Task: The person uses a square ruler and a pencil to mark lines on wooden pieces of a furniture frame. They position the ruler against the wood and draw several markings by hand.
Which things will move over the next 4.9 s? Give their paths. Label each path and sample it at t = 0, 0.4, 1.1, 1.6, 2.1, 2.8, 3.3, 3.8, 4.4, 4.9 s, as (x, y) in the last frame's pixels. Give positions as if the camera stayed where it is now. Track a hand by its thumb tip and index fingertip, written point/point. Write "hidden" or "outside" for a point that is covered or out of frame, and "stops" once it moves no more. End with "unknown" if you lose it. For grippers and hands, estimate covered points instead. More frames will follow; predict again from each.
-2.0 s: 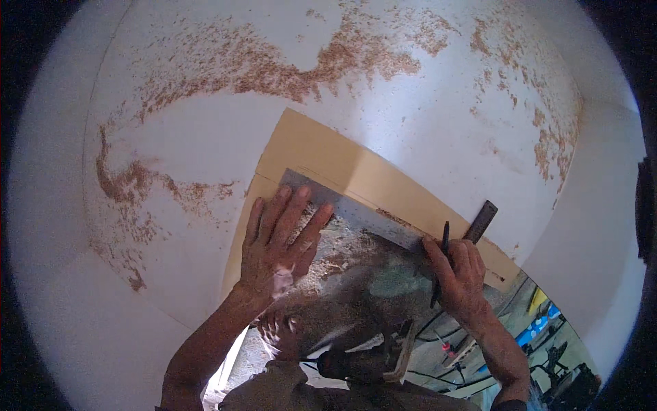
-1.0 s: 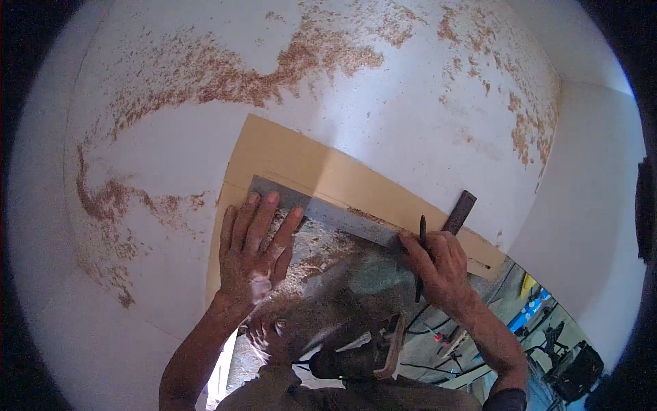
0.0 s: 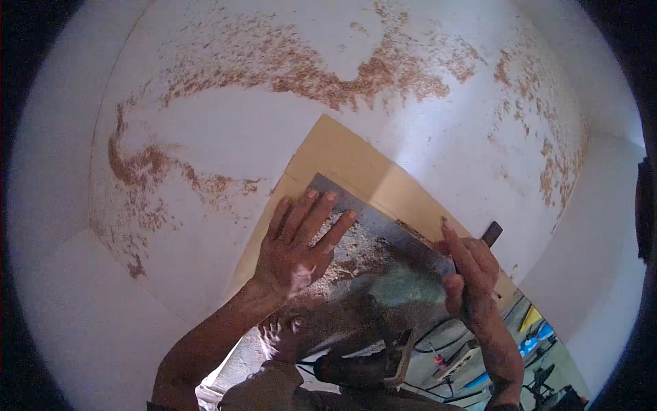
metal square ruler: (398, 235) (385, 225) (383, 222) (384, 222) (396, 234) (397, 233) (399, 233) (398, 232) (396, 224) (482, 322)
black marking pencil: (456, 253) (405, 199) (422, 219) (408, 223) (393, 162) (401, 174) (404, 176) (448, 223) (429, 275) (545, 337)
left hand: (325, 243)/(350, 215) (331, 248)/(355, 216) (334, 248)/(356, 217) (333, 251)/(355, 214) (336, 255)/(356, 216) (336, 254)/(356, 216) (337, 256)/(358, 215) (334, 252)/(355, 215) (259, 214)/(231, 186) (306, 286)/(300, 264)
right hand: (430, 266)/(436, 233) (359, 188)/(360, 176) (383, 211)/(379, 199) (389, 226)/(397, 219) (353, 186)/(360, 184) (352, 183)/(352, 175) (353, 185)/(350, 175) (405, 222)/(403, 211) (420, 258)/(431, 244) (533, 301)/(541, 294)

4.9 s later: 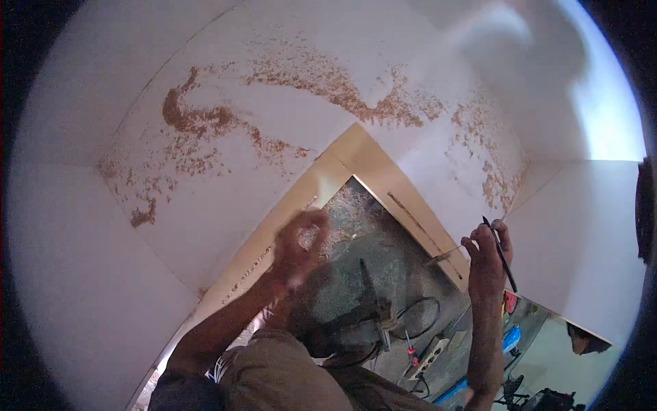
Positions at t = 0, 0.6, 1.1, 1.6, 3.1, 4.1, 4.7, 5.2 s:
metal square ruler: (452, 252) (496, 266) hidden hidden (403, 405) outside stops
black marking pencil: (501, 254) (503, 301) (431, 382) hidden (355, 383) (372, 393) stops
corded trim router: (354, 335) (354, 335) (354, 335) (354, 335) (361, 331) (405, 340) (420, 367) (416, 400)
left hand: (322, 233)/(320, 216) (372, 290)/(397, 271) (342, 204)/(349, 170) (394, 278)/(391, 266) (325, 339)/(333, 306) (386, 351)/(401, 317) (394, 366)/(403, 345) (422, 291)/(432, 271)
right hand: (483, 227)/(487, 226) (490, 278)/(487, 271) (428, 367)/(432, 363) outside/(406, 410) (346, 380)/(357, 389) (352, 333)/(370, 317) (389, 357)/(390, 348) (410, 393)/(409, 385)

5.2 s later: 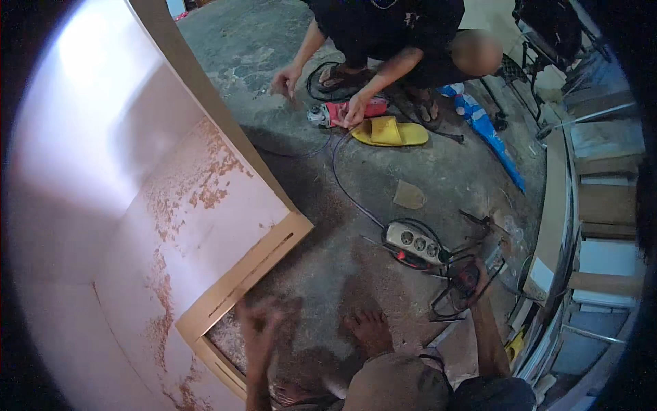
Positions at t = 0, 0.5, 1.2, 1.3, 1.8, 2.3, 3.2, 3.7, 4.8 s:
right hand: (479, 257)/(468, 255) (481, 261)/(474, 267) (469, 293)/(470, 292) (475, 308)/(480, 304) (367, 336)/(365, 327) (363, 337)/(357, 330) stops

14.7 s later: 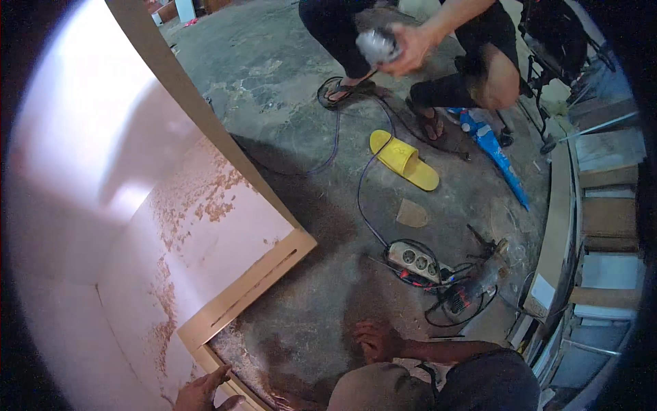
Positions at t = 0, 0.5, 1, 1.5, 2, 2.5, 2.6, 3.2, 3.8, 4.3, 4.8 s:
left hand: (231, 396)/(222, 364) (233, 396)/(223, 364) (234, 395)/(223, 364) (249, 391)/(232, 360) (281, 403)/(274, 379) unknown
right hand: (363, 347)/(357, 340) (363, 346)/(358, 341) (363, 345)/(357, 340) (371, 342)/(363, 336) outside/(346, 397) (274, 390)/(266, 375) (260, 380)/(254, 367) (245, 372)/(238, 361) (260, 377)/(253, 368) (292, 361)/(284, 352) (365, 334)/(357, 324)

